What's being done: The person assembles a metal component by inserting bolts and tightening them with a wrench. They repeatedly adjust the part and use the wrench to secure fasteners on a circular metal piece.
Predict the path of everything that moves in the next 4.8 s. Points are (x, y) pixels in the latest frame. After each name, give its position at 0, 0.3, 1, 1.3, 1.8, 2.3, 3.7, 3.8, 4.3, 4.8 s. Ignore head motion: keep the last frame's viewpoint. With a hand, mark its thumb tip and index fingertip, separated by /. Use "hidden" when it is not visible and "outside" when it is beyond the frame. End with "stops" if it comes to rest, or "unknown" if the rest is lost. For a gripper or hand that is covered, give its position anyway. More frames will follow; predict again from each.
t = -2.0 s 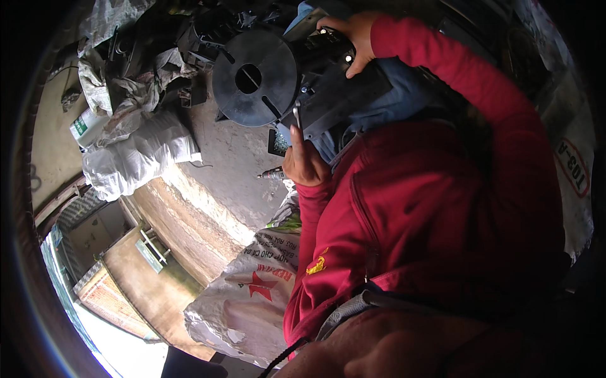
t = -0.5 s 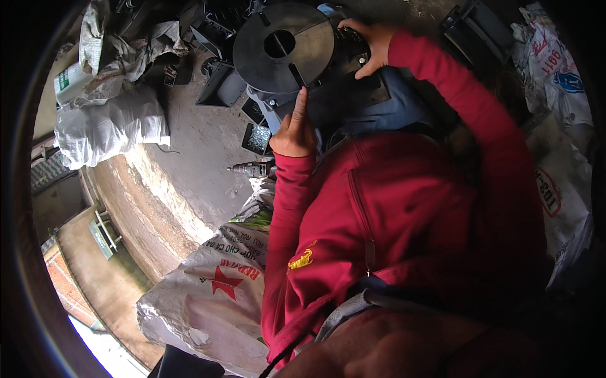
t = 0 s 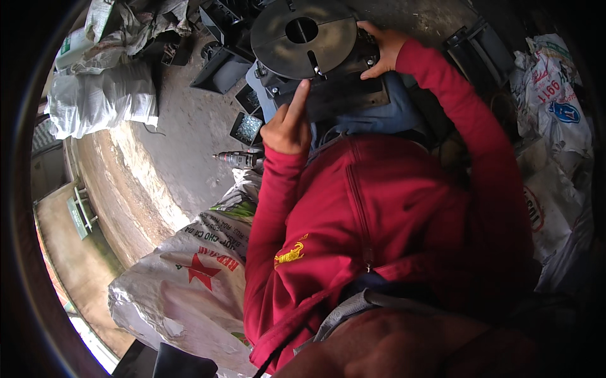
black metal assembly with slotted disc: (315, 57) (320, 56) (312, 59) (312, 59) (311, 58) (311, 58) (324, 61) (324, 61) (330, 55) (334, 35)
silver open-end wrench: (313, 77) (317, 75) (301, 82) (300, 82) (310, 78) (312, 86) (197, 93) (200, 87) (249, 82) (296, 82)
left hand: (298, 110)/(307, 83) (297, 106)/(306, 81) (301, 102)/(306, 80) (296, 104)/(299, 81) (296, 101)/(302, 79) (301, 105)/(306, 83) (213, 106)/(218, 99) (215, 97)/(221, 90) (314, 33)/(304, 35) (319, 63)/(321, 66)

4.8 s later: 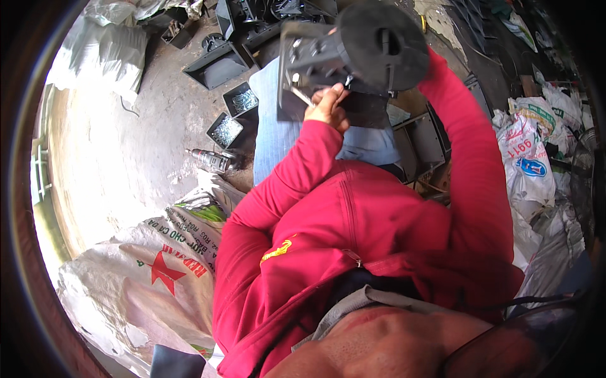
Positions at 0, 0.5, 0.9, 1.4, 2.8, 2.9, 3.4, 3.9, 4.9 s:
black metal assembly with slotted disc: (352, 64) (331, 75) (334, 70) (328, 68) (326, 74) (324, 73) (329, 75) (330, 73) (338, 76)
silver open-end wrench: (305, 97) (258, 125) (283, 115) (302, 115) (325, 98) (321, 99) (320, 103) (305, 101) (318, 98)
left hand: (334, 86)/(333, 89) (279, 127)/(276, 120) (286, 131)/(286, 115) (304, 132)/(302, 114) (306, 120)/(316, 96) (306, 119)/(316, 96) (304, 122)/(311, 100) (297, 121)/(301, 101) (305, 125)/(309, 102)
right hand: (390, 20)/(383, 26) (344, 23)/(343, 28) (362, 103)/(364, 95) (329, 96)/(336, 91) (328, 99)/(333, 96) (328, 96)/(332, 93) (331, 99)/(336, 93) (332, 98)/(334, 93) (354, 97)/(356, 87)

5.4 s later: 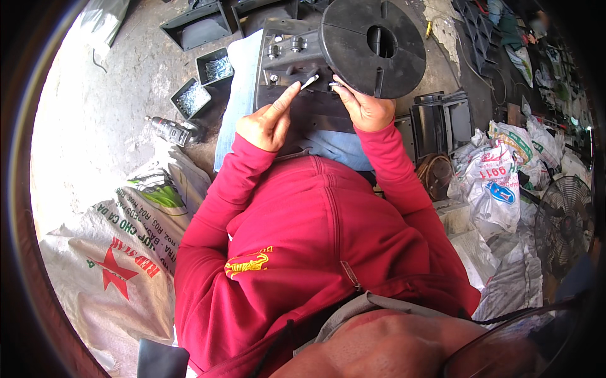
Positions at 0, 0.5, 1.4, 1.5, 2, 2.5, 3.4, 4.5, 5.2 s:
black metal assembly with slotted disc: (337, 66) (336, 65) (331, 62) (332, 61) (323, 59) (323, 57) stops
silver open-end wrench: (307, 84) (305, 85) hidden hidden hidden (316, 105) (295, 91) (304, 108) (298, 86)
left hand: (285, 112)/(295, 86) (283, 113)/(295, 86) (295, 113)/(319, 88) (295, 114)/(319, 91) (285, 110)/(307, 89) (287, 111)/(315, 90) (275, 111)/(296, 88) (284, 118)/(306, 96) (274, 108)/(294, 87)
right hand: (342, 88)/(343, 78) (336, 87)/(340, 77) (331, 91)/(336, 86) (332, 90)/(337, 87) (325, 92)/(336, 98) (325, 91)/(335, 95) (324, 92)/(330, 90) (322, 92)/(329, 91) (321, 91)/(331, 95)

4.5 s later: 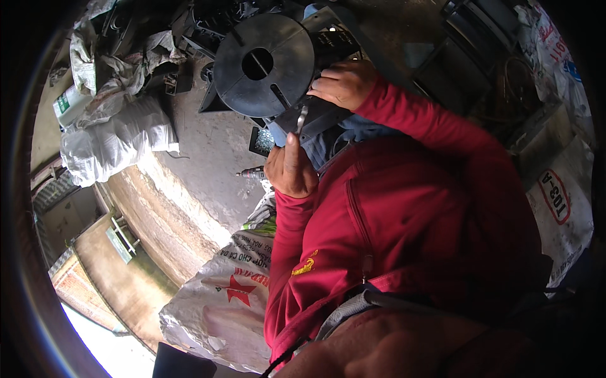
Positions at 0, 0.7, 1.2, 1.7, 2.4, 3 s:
black metal assembly with slotted disc: (288, 74) (284, 72) (289, 85) (288, 87) (286, 76) (286, 72)
silver open-end wrench: (300, 124) (297, 103) (319, 142) (326, 146) hidden hidden
silver ring wrench: hidden hidden hidden hidden (327, 155) (299, 120)
left hand: (295, 139)/(289, 118) (296, 129)/(291, 108) (307, 148)/(304, 138) (321, 158)/(318, 146) (326, 166)/(327, 156) (297, 139)/(282, 117)

